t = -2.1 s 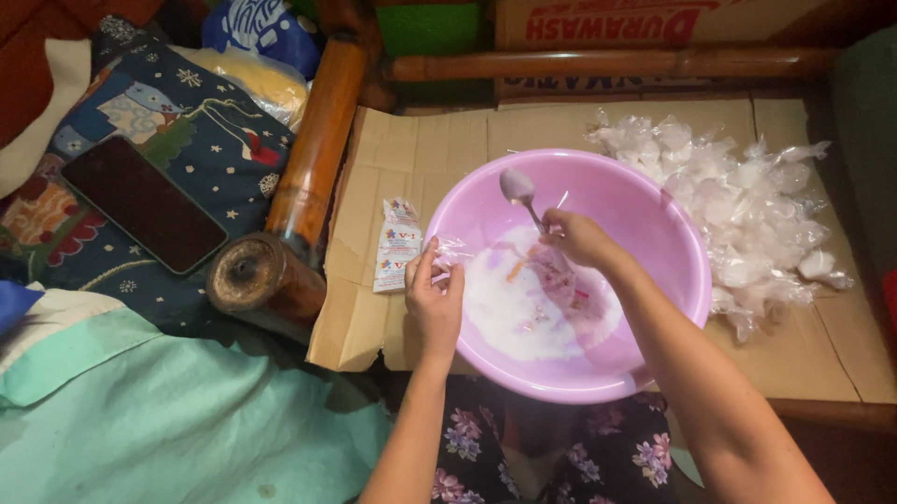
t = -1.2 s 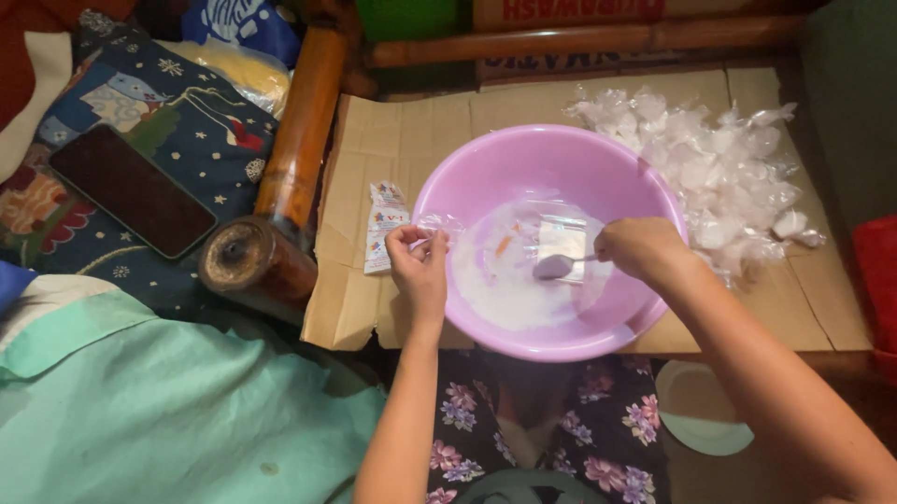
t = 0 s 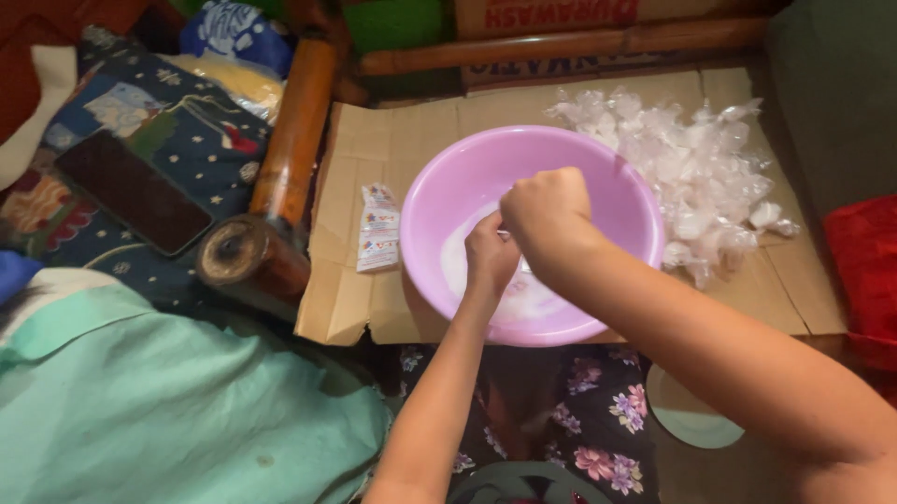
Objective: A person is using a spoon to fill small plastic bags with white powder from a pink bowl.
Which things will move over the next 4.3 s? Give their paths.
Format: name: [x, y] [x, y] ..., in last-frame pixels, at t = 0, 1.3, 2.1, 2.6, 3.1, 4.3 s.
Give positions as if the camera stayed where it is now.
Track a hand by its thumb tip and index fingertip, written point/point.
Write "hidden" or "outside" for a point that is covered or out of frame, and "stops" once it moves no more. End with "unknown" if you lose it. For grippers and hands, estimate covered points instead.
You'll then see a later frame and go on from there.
metal spoon: hidden [516, 271] [540, 217] [547, 242] [506, 227] [506, 227]
small clear plastic bag: [505, 235] [452, 225] [509, 243] [488, 216] [500, 200] [497, 238]
left hand: [519, 226]/[518, 227] [447, 206]/[445, 203] [505, 231]/[503, 230] [475, 191]/[475, 188] [484, 191]/[480, 186] [500, 243]/[503, 228]
right hand: [532, 216]/[529, 226] [545, 270]/[536, 270] [577, 224]/[565, 234] [575, 254]/[574, 252] [508, 208]/[509, 199] [507, 239]/[510, 230]

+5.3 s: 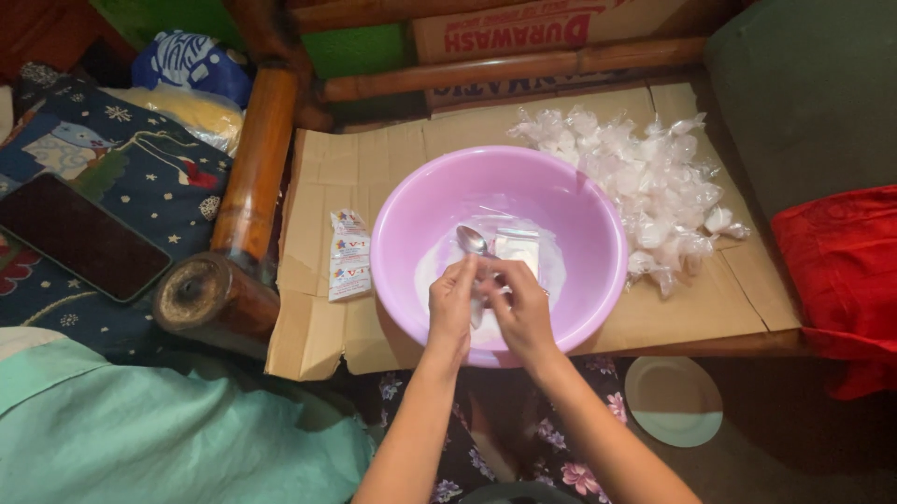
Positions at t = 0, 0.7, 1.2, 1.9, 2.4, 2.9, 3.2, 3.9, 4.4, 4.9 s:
small clear plastic bag: [479, 290] [617, 133] hidden hidden hidden hidden hidden hidden hidden hidden
small clear plastic bag: hidden hidden hidden [505, 267] [491, 268] [453, 292] [435, 324] [445, 281] [473, 282] [473, 275]
small clear plastic bag: hidden hidden hidden hidden [510, 277] [546, 279] [542, 249] [515, 227] hidden hidden
stack of clear plastic bags: [517, 255] [517, 255] [508, 256] [508, 273] [500, 291] stops
left hand: [479, 256]/[495, 275] [459, 284]/[460, 281] [349, 282]/[349, 277] [451, 304]/[448, 304] [504, 286]/[488, 262] [451, 261]/[454, 265] [463, 297]/[453, 284] [423, 259]/[428, 261] [473, 275]/[471, 262] [472, 265]/[472, 287]
right hand: [489, 277]/[481, 268] [609, 134]/[613, 126] [520, 296]/[507, 282] [518, 273]/[516, 270] [498, 280]/[490, 257] [547, 264]/[555, 252] [560, 218]/[556, 218] [551, 233]/[550, 225] [480, 266]/[478, 255] [481, 266]/[479, 262]

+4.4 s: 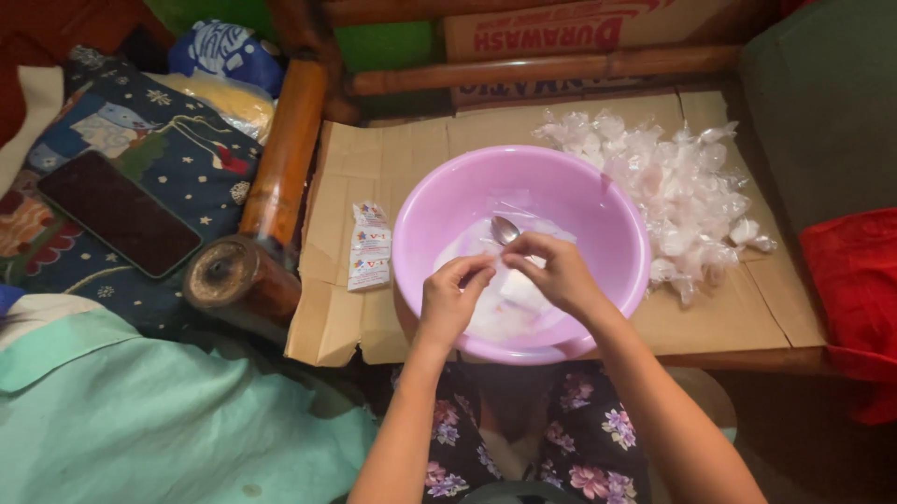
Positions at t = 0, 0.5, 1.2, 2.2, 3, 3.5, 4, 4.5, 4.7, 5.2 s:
left hand: [494, 271]/[493, 258] [493, 261]/[492, 283] [500, 272]/[492, 257] [484, 264]/[488, 290] [488, 268]/[491, 272] [474, 264]/[477, 267] [464, 259]/[472, 270] [492, 265]/[484, 262] [486, 263]/[481, 260] [500, 267]/[498, 264]
right hand: [502, 262]/[500, 251] [502, 262]/[501, 258] [504, 258]/[503, 253] [493, 263]/[496, 256] [499, 272]/[501, 272] [491, 275]/[504, 268] [500, 268]/[503, 259] [495, 273]/[498, 269] [515, 268]/[515, 267] [508, 263]/[509, 262]

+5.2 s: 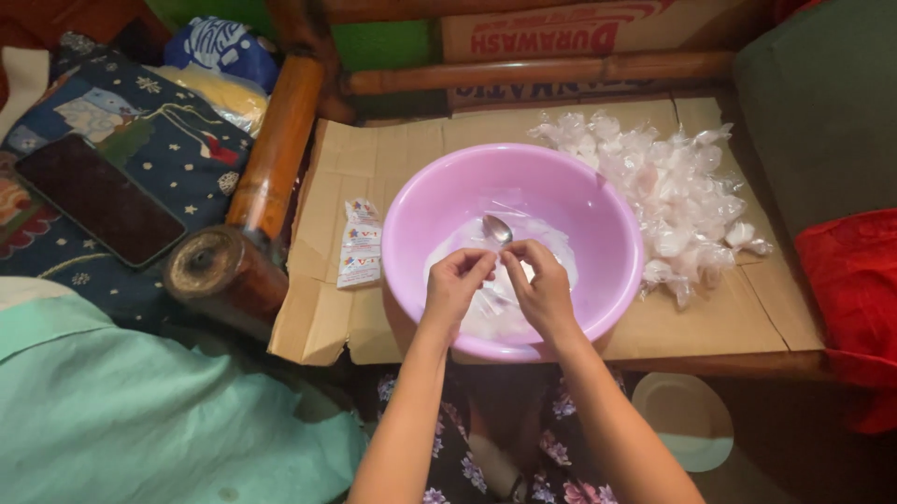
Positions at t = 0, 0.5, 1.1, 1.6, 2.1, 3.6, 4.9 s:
metal spoon: [507, 241] [507, 241] [507, 241] [507, 241] [517, 250] [499, 218] [527, 285]
small clear plastic bag: [496, 279] [495, 281] [502, 273] [486, 227] [421, 232] [421, 242] [426, 241]
left hand: [496, 258]/[494, 255] [490, 257]/[492, 254] [491, 261]/[494, 261] [485, 230]/[469, 226] [407, 234]/[410, 213] [421, 252]/[408, 228] [424, 254]/[411, 229]
right hand: [504, 254]/[505, 254] [506, 253]/[505, 253] [511, 252]/[515, 247] [508, 217]/[505, 206] [544, 277]/[548, 264] [533, 202]/[529, 197] [561, 237]/[556, 249]

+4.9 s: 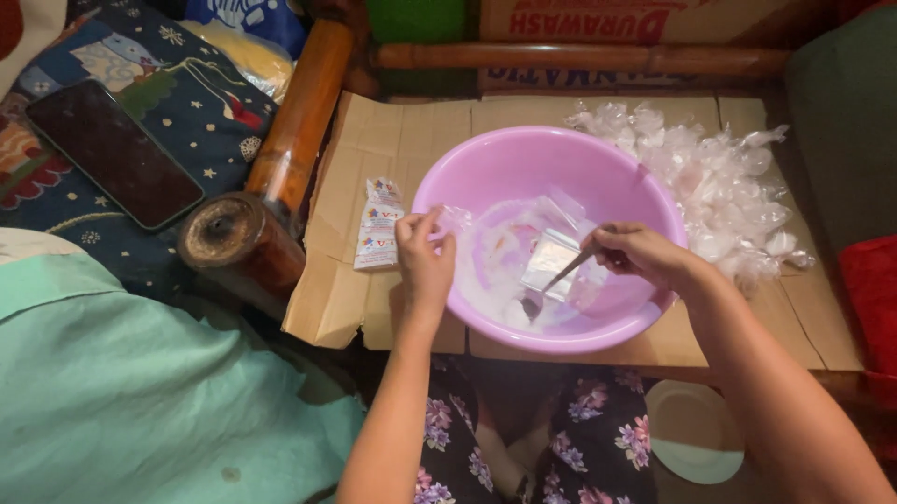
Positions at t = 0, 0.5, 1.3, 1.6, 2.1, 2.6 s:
metal spoon: [556, 279] [603, 231] [575, 217] [559, 209] [556, 284] [575, 218]
small clear plastic bag: [454, 224] [508, 248] stops
left hand: [450, 238]/[439, 210] [508, 251]/[501, 243] [506, 241]/[500, 232] [499, 239]/[493, 226] [499, 239]/[495, 224] [500, 238]/[501, 224]
right hand: [597, 230]/[589, 243] [689, 210]/[666, 211] [523, 230]/[532, 225] [583, 187]/[590, 188] [611, 238]/[599, 250] [651, 185]/[632, 194]

